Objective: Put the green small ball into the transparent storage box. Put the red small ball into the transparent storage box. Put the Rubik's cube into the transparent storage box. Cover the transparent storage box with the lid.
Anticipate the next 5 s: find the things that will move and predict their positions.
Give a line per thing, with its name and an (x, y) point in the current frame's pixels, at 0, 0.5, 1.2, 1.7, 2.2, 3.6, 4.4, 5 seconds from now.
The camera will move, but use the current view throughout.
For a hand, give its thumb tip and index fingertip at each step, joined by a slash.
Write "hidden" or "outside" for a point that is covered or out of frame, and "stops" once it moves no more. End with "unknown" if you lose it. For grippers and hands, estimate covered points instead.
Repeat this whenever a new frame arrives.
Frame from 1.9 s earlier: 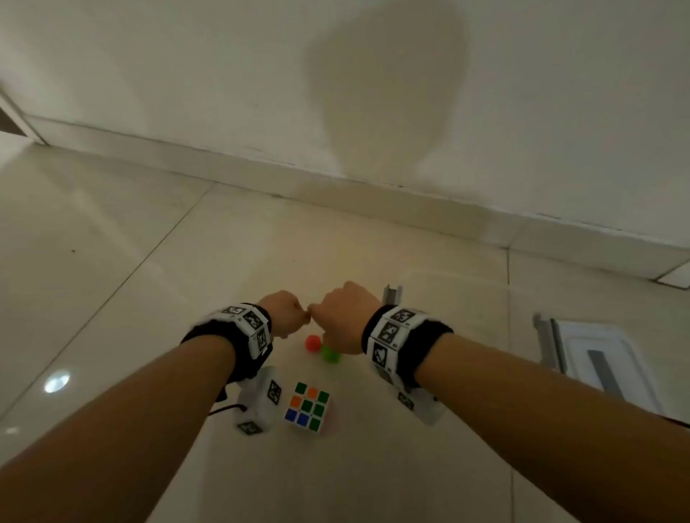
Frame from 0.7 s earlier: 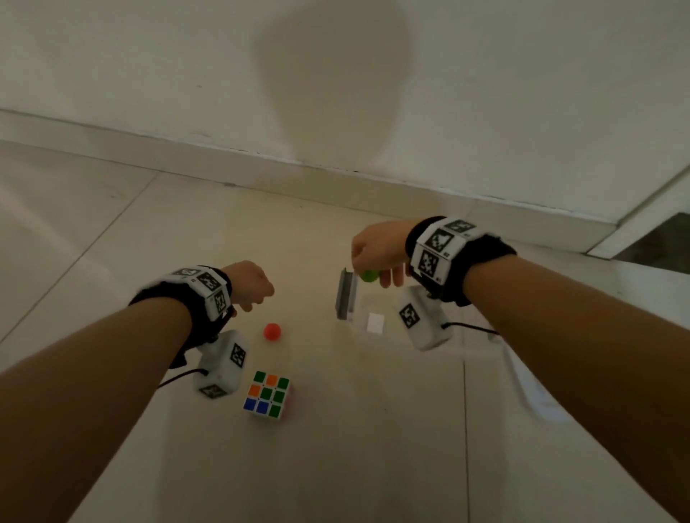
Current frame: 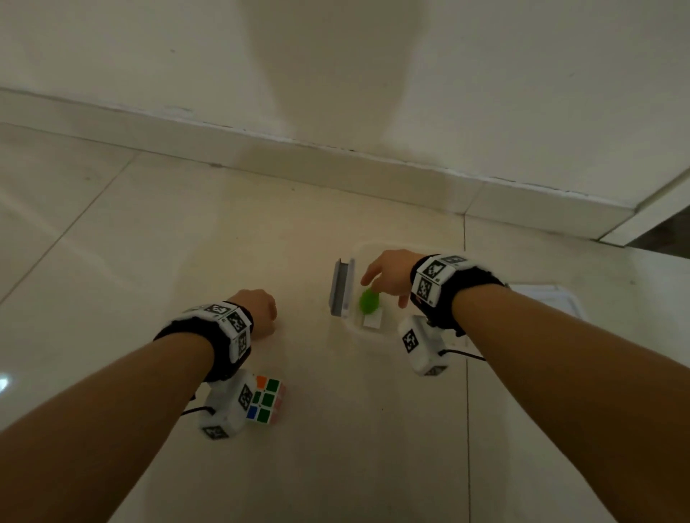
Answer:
small red ball: (280, 317) (297, 309) (381, 299) (363, 327) stops
Rubik's cube: (264, 400) (264, 400) (264, 400) (264, 400) (298, 340) (425, 325) (402, 326) (402, 326)
left hand: (269, 322)/(269, 313) (303, 310)/(298, 304) (310, 301)/(298, 314) (296, 356)/(268, 345) (299, 312)/(290, 326) (361, 296)/(354, 293) (332, 293)/(321, 293) (336, 277)/(326, 282)
right hand: (376, 285)/(366, 282) (378, 254)/(369, 252) (371, 295)/(375, 291) (371, 292)/(377, 295) (369, 253)/(367, 260) (418, 330)/(405, 296) (535, 302)/(551, 308) (545, 339)/(542, 312)

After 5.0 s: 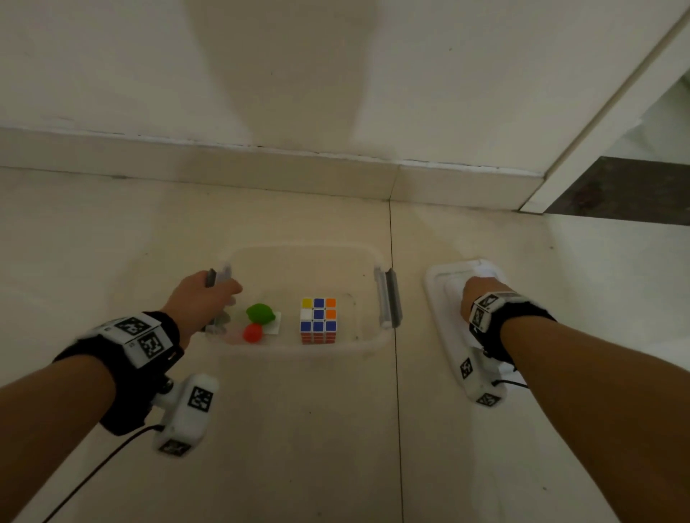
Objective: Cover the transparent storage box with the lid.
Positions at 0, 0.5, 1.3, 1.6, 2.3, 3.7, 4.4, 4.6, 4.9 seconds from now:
white lid with grey handle: (480, 326) (472, 321) (255, 289) (267, 309) (287, 303) (304, 293) (305, 292) (311, 283) (336, 201)
transparent storage box: (304, 299) (305, 300) (291, 328) (300, 335) (300, 335) (300, 335) (305, 335) (311, 325) (333, 246)
left hand: (241, 282)/(235, 289) (241, 285)/(234, 289) (210, 261)/(227, 289) (203, 256)/(224, 285) (238, 280)/(228, 291) (242, 282)/(225, 288) (244, 292)/(228, 309) (241, 286)/(232, 296) (265, 206)/(262, 220)
right hand: (467, 315)/(465, 288) (464, 307)/(473, 306) (278, 287)/(286, 254) (297, 308)/(298, 277) (300, 291)/(288, 280) (372, 299)/(398, 297) (369, 305)/(387, 305) (377, 303)/(390, 308) (400, 218)/(411, 227)

